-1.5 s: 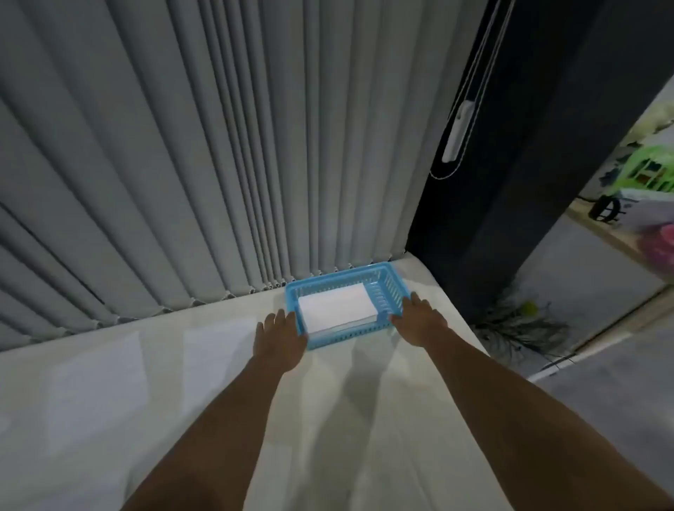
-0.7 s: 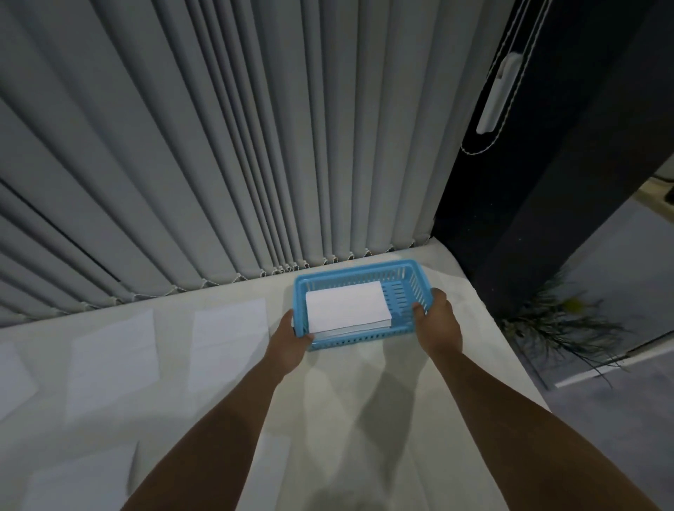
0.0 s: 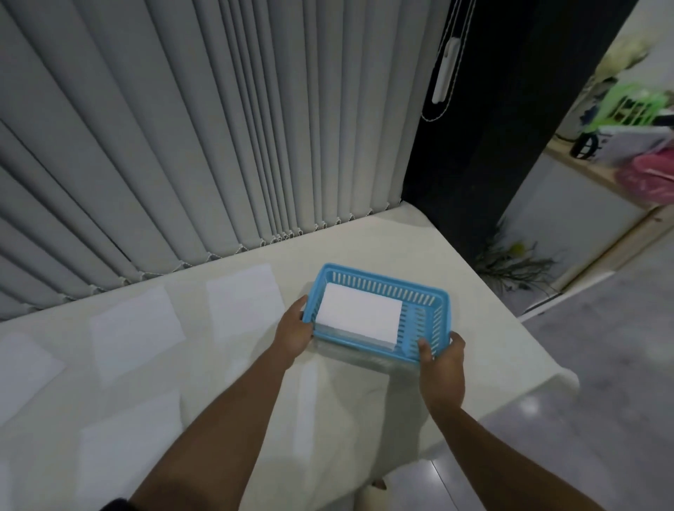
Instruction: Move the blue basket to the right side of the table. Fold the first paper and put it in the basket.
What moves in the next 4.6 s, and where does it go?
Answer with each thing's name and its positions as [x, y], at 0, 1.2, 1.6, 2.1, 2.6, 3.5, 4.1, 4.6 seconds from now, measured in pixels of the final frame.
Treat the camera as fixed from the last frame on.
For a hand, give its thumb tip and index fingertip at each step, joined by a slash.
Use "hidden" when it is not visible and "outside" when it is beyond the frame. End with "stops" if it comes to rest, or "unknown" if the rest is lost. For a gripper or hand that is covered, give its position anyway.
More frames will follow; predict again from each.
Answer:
white paper sheet: [299, 400] [299, 400] [299, 400] [299, 400] [270, 400] [275, 429] [252, 386] [254, 358]
left hand: [313, 326]/[306, 298] [218, 382]/[209, 365] [228, 431]/[206, 421] [203, 426]/[209, 419] [227, 427]/[229, 416] [244, 404]/[243, 413] [229, 393]/[236, 387] [218, 368]/[224, 358]
right hand: [422, 339]/[447, 334] [329, 370]/[340, 334] [262, 369]/[245, 347] [244, 375]/[217, 353] [260, 365]/[257, 369] [273, 408]/[265, 379] [272, 401]/[282, 430] [252, 381]/[252, 394]

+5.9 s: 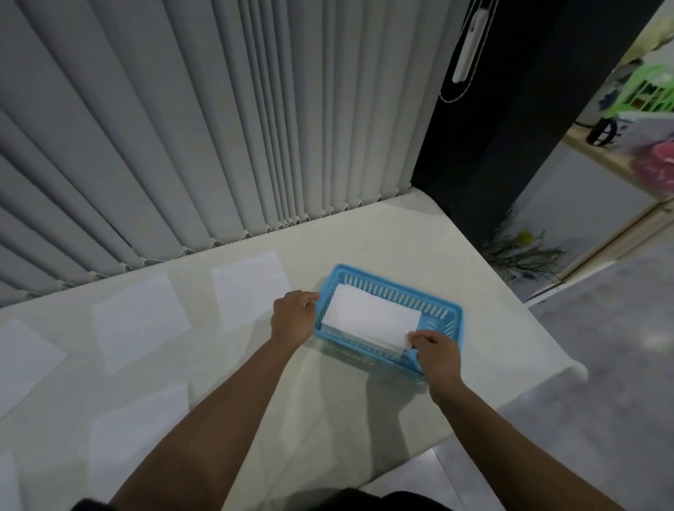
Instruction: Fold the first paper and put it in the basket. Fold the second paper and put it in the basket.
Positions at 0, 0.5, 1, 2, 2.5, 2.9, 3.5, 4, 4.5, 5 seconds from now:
white paper sheet: [251, 289] [251, 289] [251, 289] [251, 289] [251, 289] [251, 289] [251, 289] [254, 283] [253, 289] [264, 301]
left hand: [306, 303]/[321, 297] [311, 305]/[328, 297] [311, 305]/[328, 292] [357, 310]/[356, 283] [364, 324]/[352, 288] [342, 302]/[329, 270] [232, 283]/[222, 268] [230, 274]/[229, 253] [229, 294]/[233, 292] [243, 291]/[240, 280]
right hand: [411, 335]/[407, 338] [410, 333]/[406, 335] [411, 332]/[406, 337] [384, 329]/[399, 302] [375, 338]/[393, 306] [381, 324]/[397, 293] [285, 266]/[285, 250] [270, 260]/[264, 247] [272, 278]/[273, 282] [285, 292]/[278, 285]

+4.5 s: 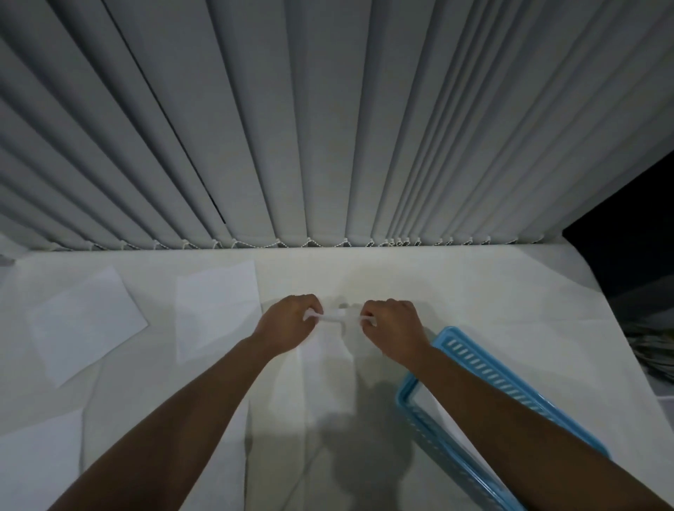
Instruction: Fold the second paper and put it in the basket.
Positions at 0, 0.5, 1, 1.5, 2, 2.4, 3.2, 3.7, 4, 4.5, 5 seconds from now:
white paper sheet: [340, 318] [348, 334] [345, 330] [379, 337] [473, 380] [484, 422] [473, 409] [472, 410] [330, 388] stops
left hand: [314, 318]/[319, 317] [329, 316]/[328, 299] [335, 326]/[331, 320] [375, 350]/[381, 346] [426, 367]/[433, 371] [414, 368]/[427, 364] [411, 360]/[429, 352] [413, 373]/[423, 356] [415, 376]/[424, 356] [473, 430]/[459, 366] [420, 373]/[407, 354]
right hand: [366, 316]/[365, 318] [377, 337]/[368, 320] [386, 347]/[373, 342] [401, 367]/[396, 380] [513, 423]/[516, 437] [544, 465]/[548, 485] [524, 447]/[525, 454] [525, 457]/[547, 432] [493, 464]/[522, 427] [485, 464]/[503, 411] [566, 477]/[615, 468]

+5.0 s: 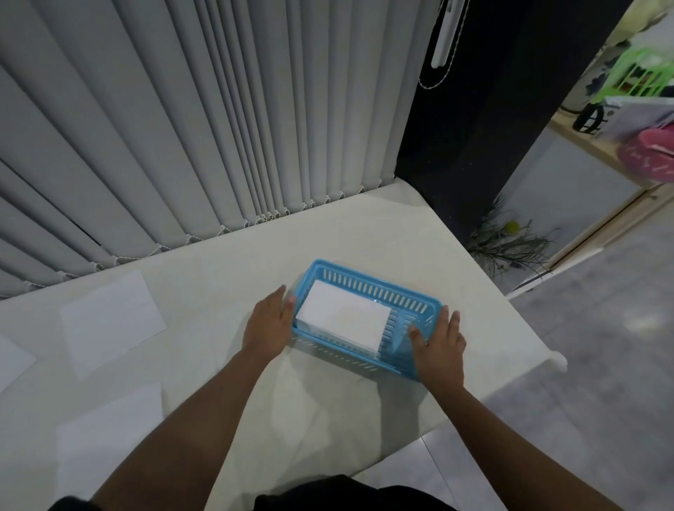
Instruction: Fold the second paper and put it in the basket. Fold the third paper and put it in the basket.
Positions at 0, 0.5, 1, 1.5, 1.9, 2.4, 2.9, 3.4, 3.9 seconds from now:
blue plastic basket: [364, 319] [339, 319] [255, 334] [242, 348] [247, 349] stops
white paper sheet: [107, 437] [107, 437] [107, 437] [107, 437] [107, 437] [107, 437] [92, 466] outside [105, 497]
left hand: [291, 295]/[286, 291] [266, 305]/[267, 303] [164, 322]/[180, 325] [145, 352]/[150, 342] [82, 411]/[79, 390] [84, 444]/[68, 409] [67, 452]/[68, 440] outside/[64, 508] [86, 484]/[95, 451]
right hand: [412, 327]/[443, 309] [381, 327]/[409, 301] [295, 343]/[329, 315] [271, 374]/[317, 344] [129, 406]/[138, 361] [145, 410]/[139, 375] [121, 410]/[118, 411] [119, 481]/[126, 479] [129, 503]/[152, 445]

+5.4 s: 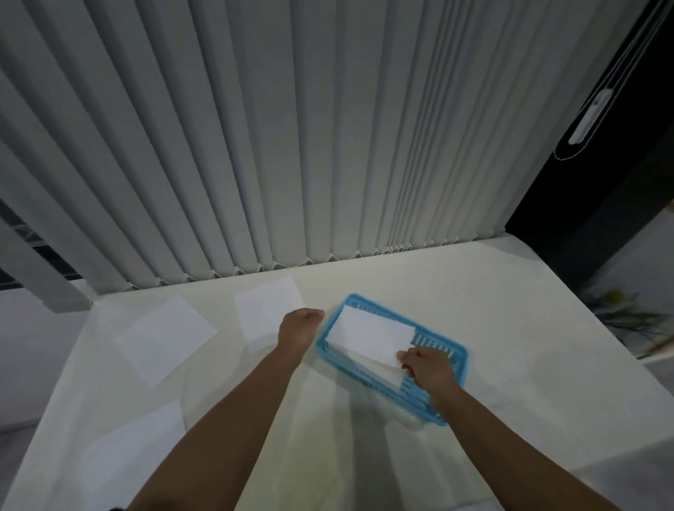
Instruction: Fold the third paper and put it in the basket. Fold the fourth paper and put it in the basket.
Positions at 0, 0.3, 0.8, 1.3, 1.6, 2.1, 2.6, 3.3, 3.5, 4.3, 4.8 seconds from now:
left hand: [322, 312]/[325, 316] [316, 329]/[332, 324] [317, 327]/[338, 325] [319, 330]/[335, 320] [353, 332]/[358, 310] [346, 337]/[342, 310] [343, 325]/[342, 322] [351, 344]/[352, 317] [347, 335]/[346, 310] [249, 303]/[242, 291] [252, 301]/[255, 296]
right hand: [399, 356]/[402, 366] [408, 364]/[408, 373] [402, 365]/[401, 372] [402, 361]/[410, 365] [392, 361]/[408, 341] [378, 359]/[400, 335] [393, 362]/[416, 352] [385, 365]/[411, 343] [383, 349]/[409, 329] [283, 292]/[288, 279] [282, 287]/[279, 280]

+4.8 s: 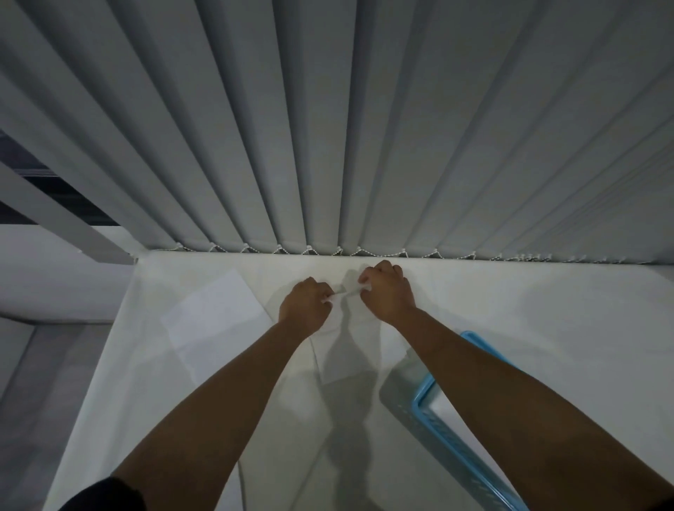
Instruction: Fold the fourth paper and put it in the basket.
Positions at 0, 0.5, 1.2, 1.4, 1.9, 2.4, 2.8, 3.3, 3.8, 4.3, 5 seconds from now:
white paper sheet: [347, 327] [362, 341] [364, 350] [356, 352] [389, 354] [453, 404] [526, 439] [504, 438] [497, 429] stops
left hand: [326, 301]/[329, 292] [344, 338]/[343, 340] [347, 339]/[346, 333] [345, 346]/[344, 338] [390, 363]/[391, 359] [413, 374]/[416, 371] [457, 390]/[460, 405] [454, 382]/[436, 365] [463, 386]/[419, 351] [458, 382]/[416, 348] [482, 422]/[486, 375]
right hand: [366, 290]/[362, 276] [399, 330]/[389, 329] [416, 349]/[405, 345] [412, 361]/[399, 354] [423, 375]/[419, 389] [487, 427]/[484, 440] [555, 467]/[572, 510] [553, 465]/[554, 482] [541, 453]/[542, 469] [541, 453]/[541, 466] [505, 453]/[536, 420]

